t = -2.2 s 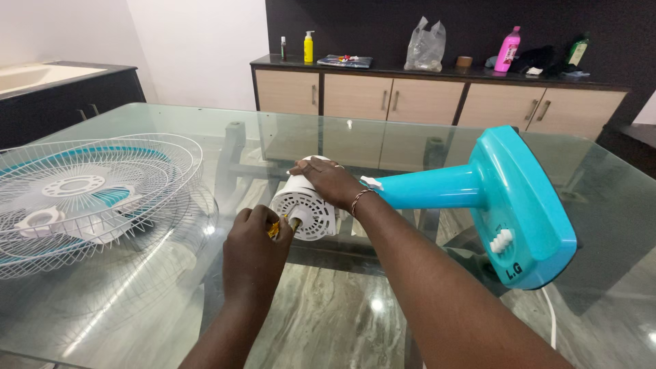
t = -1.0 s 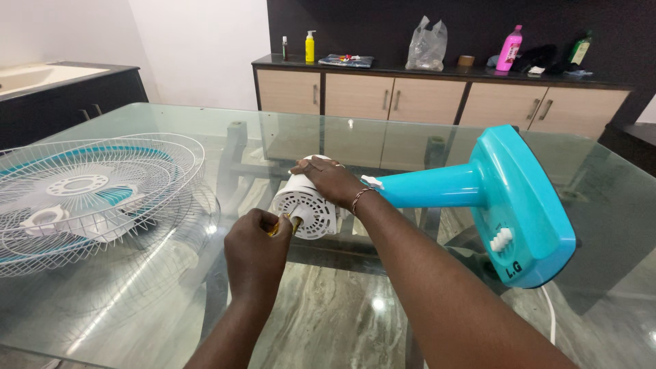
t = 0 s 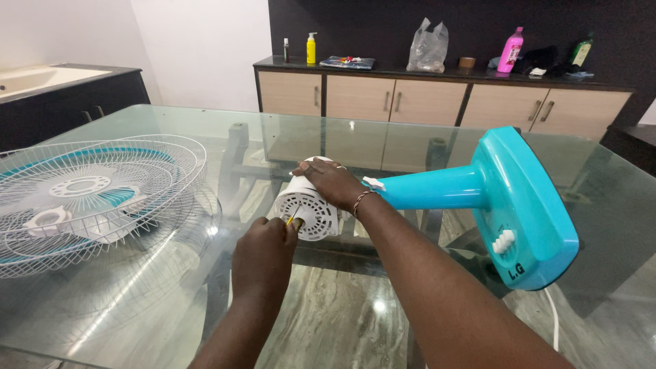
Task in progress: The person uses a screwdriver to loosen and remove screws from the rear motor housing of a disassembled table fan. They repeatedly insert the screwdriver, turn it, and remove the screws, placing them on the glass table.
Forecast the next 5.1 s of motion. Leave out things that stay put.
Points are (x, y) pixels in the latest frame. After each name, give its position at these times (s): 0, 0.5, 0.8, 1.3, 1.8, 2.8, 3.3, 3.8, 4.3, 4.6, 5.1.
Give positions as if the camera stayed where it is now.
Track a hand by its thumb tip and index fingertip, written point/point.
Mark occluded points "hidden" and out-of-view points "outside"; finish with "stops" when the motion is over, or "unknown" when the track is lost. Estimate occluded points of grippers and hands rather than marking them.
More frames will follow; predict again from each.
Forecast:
yellow screwdriver: (289, 221) (293, 214) (296, 209) hidden hidden (287, 201) (289, 201) (286, 198) (284, 203) (259, 215) (230, 253)
left hand: (294, 222)/(285, 239) (297, 227)/(282, 219) (298, 224)/(284, 226) (290, 230)/(285, 226) (298, 223)/(284, 221) (299, 209)/(290, 211) (302, 207)/(291, 211) (303, 203)/(289, 217) (300, 205)/(292, 215) (273, 216)/(267, 230) (237, 264)/(227, 267)
right hand: (303, 164)/(295, 176) (306, 168)/(296, 175) (304, 164)/(295, 176) (304, 166)/(294, 175) (304, 167)/(296, 174) (302, 167)/(294, 176) (298, 178)/(289, 171) (301, 178)/(294, 174) (303, 176)/(295, 175) (302, 178)/(294, 174) (304, 173)/(298, 175)

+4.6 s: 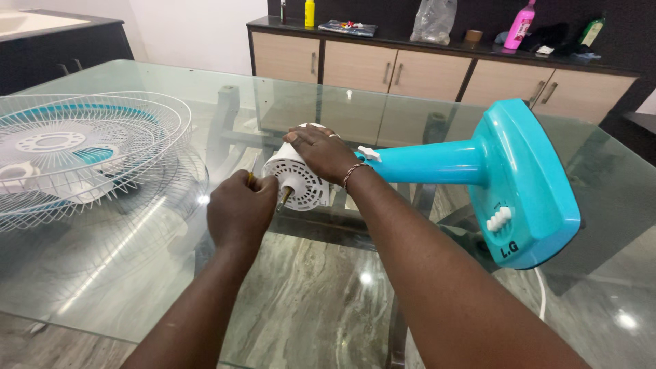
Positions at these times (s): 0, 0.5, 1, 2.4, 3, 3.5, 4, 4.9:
yellow screwdriver: (250, 179) (220, 217) (214, 215) (324, 201) (320, 208) (321, 209) (315, 205) (319, 209)
left hand: (265, 180)/(258, 194) (227, 228)/(216, 230) (224, 217)/(213, 222) (305, 211)/(296, 181) (295, 214)/(291, 183) (298, 211)/(292, 183) (301, 210)/(290, 186) (293, 213)/(295, 185)
right hand: (295, 144)/(287, 140) (298, 139)/(291, 142) (298, 137)/(292, 139) (323, 219)/(328, 193) (319, 219)/(322, 204) (320, 218)/(321, 205) (317, 212)/(314, 223) (313, 210)/(323, 210)

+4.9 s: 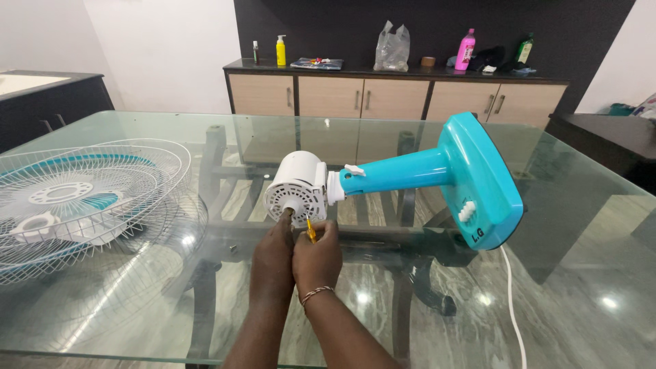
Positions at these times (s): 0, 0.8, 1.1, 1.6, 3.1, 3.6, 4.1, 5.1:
yellow screwdriver: (311, 231) (311, 229) (310, 225) (308, 224) (309, 230) (309, 224) (308, 222) (329, 212)
right hand: (305, 232)/(315, 231) (302, 227)/(308, 229) (305, 224)/(302, 232) (303, 229)/(302, 229) (310, 228)/(307, 232) (303, 227)/(307, 223) (307, 224)/(301, 225) (305, 201)/(307, 215)

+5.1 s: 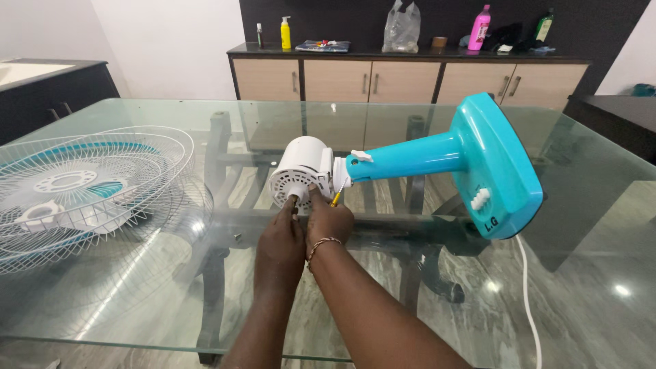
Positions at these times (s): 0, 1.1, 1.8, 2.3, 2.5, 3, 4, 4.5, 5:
yellow screwdriver: (336, 199) (334, 200) (333, 197) (329, 203) (314, 210) (312, 208) (314, 228) (316, 228) (312, 223)
right hand: (311, 188)/(314, 203) (305, 196)/(309, 201) (306, 193)/(313, 200) (323, 205)/(315, 209) (312, 215)/(298, 222) (309, 210)/(297, 213) (312, 208)/(296, 209) (316, 208)/(295, 211) (311, 210)/(304, 216)

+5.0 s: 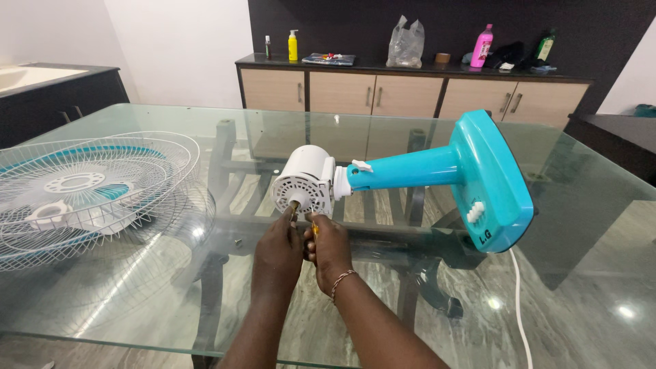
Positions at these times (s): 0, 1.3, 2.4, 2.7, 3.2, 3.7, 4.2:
yellow screwdriver: (315, 231) (305, 238) (310, 219) (324, 221) (331, 209) (330, 216) (311, 231)
left hand: (291, 226)/(290, 205) (293, 226)/(290, 204) (294, 224)/(291, 206) (292, 225)/(291, 204) (289, 228)/(289, 213) (292, 226)/(288, 213) (278, 233)/(282, 222)
right hand: (313, 218)/(307, 224) (305, 219)/(304, 211) (294, 222)/(309, 208) (300, 219)/(307, 216) (307, 197)/(307, 204) (305, 204)/(307, 209) (284, 233)/(284, 236)

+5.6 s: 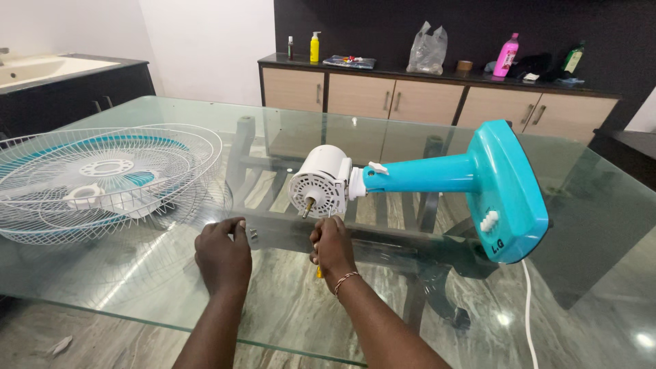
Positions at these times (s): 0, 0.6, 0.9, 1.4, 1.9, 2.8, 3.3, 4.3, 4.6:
yellow screwdriver: (320, 264) (319, 240) (306, 231) (301, 236) (299, 236) (269, 221) (264, 174) (274, 164) (272, 162)
turquoise table fan body with white motor: (436, 174) (436, 174) (436, 174) (437, 172) (439, 179) (444, 195) stops
left hand: (242, 223)/(240, 223) (313, 250)/(303, 237) (299, 237)/(299, 230) (292, 236)/(291, 236) (289, 237)/(290, 238) (263, 221)/(255, 222) (272, 167)/(261, 168) (282, 154)/(270, 156) (280, 154)/(269, 157)
right hand: (324, 221)/(317, 225) (327, 218)/(318, 218) (330, 218)/(327, 217) (365, 199)/(354, 154) (372, 184)/(357, 171) (367, 201)/(358, 185) stops

